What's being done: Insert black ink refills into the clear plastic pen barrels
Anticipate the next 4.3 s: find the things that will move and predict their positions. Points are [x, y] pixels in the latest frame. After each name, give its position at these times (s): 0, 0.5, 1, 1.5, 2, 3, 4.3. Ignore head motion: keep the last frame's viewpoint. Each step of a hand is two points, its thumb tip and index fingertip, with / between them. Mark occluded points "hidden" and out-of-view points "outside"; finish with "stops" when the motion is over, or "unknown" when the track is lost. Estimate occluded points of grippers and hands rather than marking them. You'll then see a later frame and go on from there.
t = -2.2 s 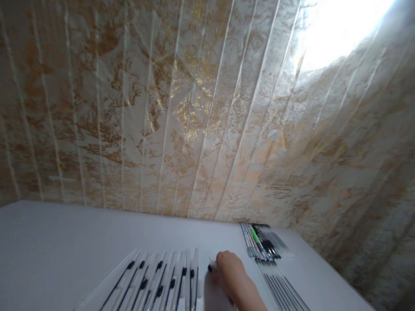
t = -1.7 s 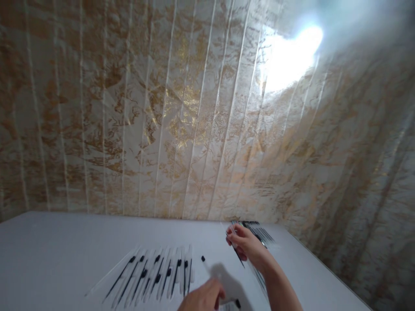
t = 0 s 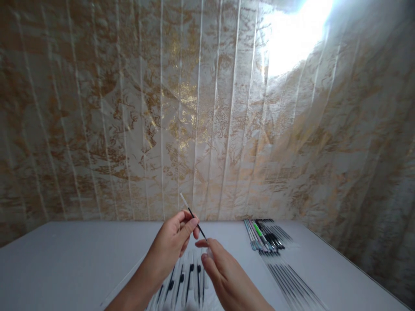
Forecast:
clear plastic pen barrel: [209, 259] [211, 260] [216, 281] [224, 283] [222, 283] [225, 288] [226, 284]
black ink refill: [194, 218] [195, 220] [220, 236] [224, 286] [223, 288] [226, 291] [227, 288]
small black pen tip: hidden hidden hidden [198, 225] hidden hidden [220, 242]
left hand: [200, 216]/[197, 225] [200, 217]/[198, 223] [203, 221]/[208, 226] [195, 225]/[197, 214] [214, 235]/[209, 225] [221, 236]/[216, 243] [225, 237]/[230, 244]
right hand: [204, 255]/[195, 250] [206, 254]/[197, 250] [210, 239]/[201, 255] [211, 237]/[213, 268] [200, 254]/[212, 273] [202, 252]/[213, 275] [201, 255]/[218, 284]

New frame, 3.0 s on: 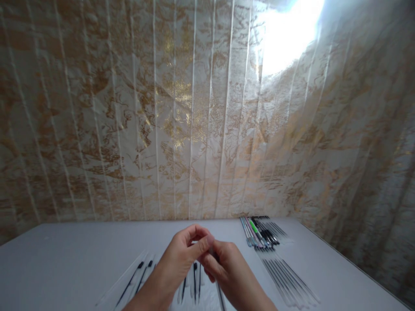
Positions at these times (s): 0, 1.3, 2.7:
clear plastic pen barrel: [219, 283] [219, 280] [209, 280]
black ink refill: [219, 287] [220, 283] [210, 286]
left hand: [215, 233]/[210, 240] [218, 234]/[223, 241] [203, 223]/[202, 234]
right hand: [197, 249]/[207, 272] [195, 252]/[212, 280] [196, 269]/[207, 285]

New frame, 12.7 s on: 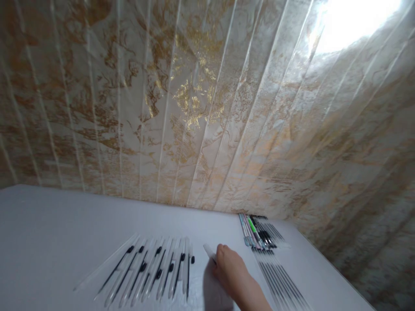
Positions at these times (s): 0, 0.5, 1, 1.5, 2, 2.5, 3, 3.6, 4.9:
clear plastic pen barrel: [211, 256] [212, 261] [210, 290] [207, 296] [210, 297] [213, 297] [207, 295] [201, 290] [215, 302]
black ink refill: [211, 276] [224, 271] [212, 284] [194, 305] [224, 292] [262, 274] [217, 257] hidden hidden
small black pen tip: hidden hidden outside outside hidden hidden hidden [241, 264] [230, 291]
right hand: [224, 264]/[216, 257] [210, 253]/[214, 260] [211, 286]/[204, 292] outside unknown

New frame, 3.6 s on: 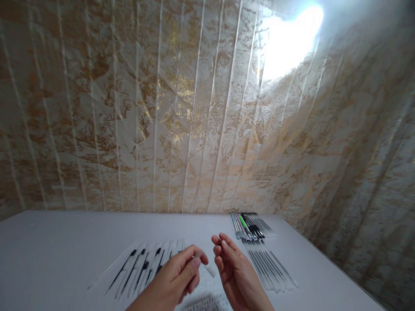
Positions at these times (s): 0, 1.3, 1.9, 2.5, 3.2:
clear plastic pen barrel: [189, 263] [199, 267] [198, 276] [198, 271] [201, 277]
small black pen tip: [220, 243] [210, 260] [208, 274] [211, 268] [212, 274]
left hand: [204, 253]/[207, 267] [208, 268]/[206, 285] [209, 277]/[211, 292] [207, 274]/[202, 290] [207, 277]/[203, 293]
right hand: [221, 243]/[221, 236] [212, 261]/[210, 262] [208, 261]/[215, 283] [211, 257]/[219, 284] [210, 259]/[220, 278]

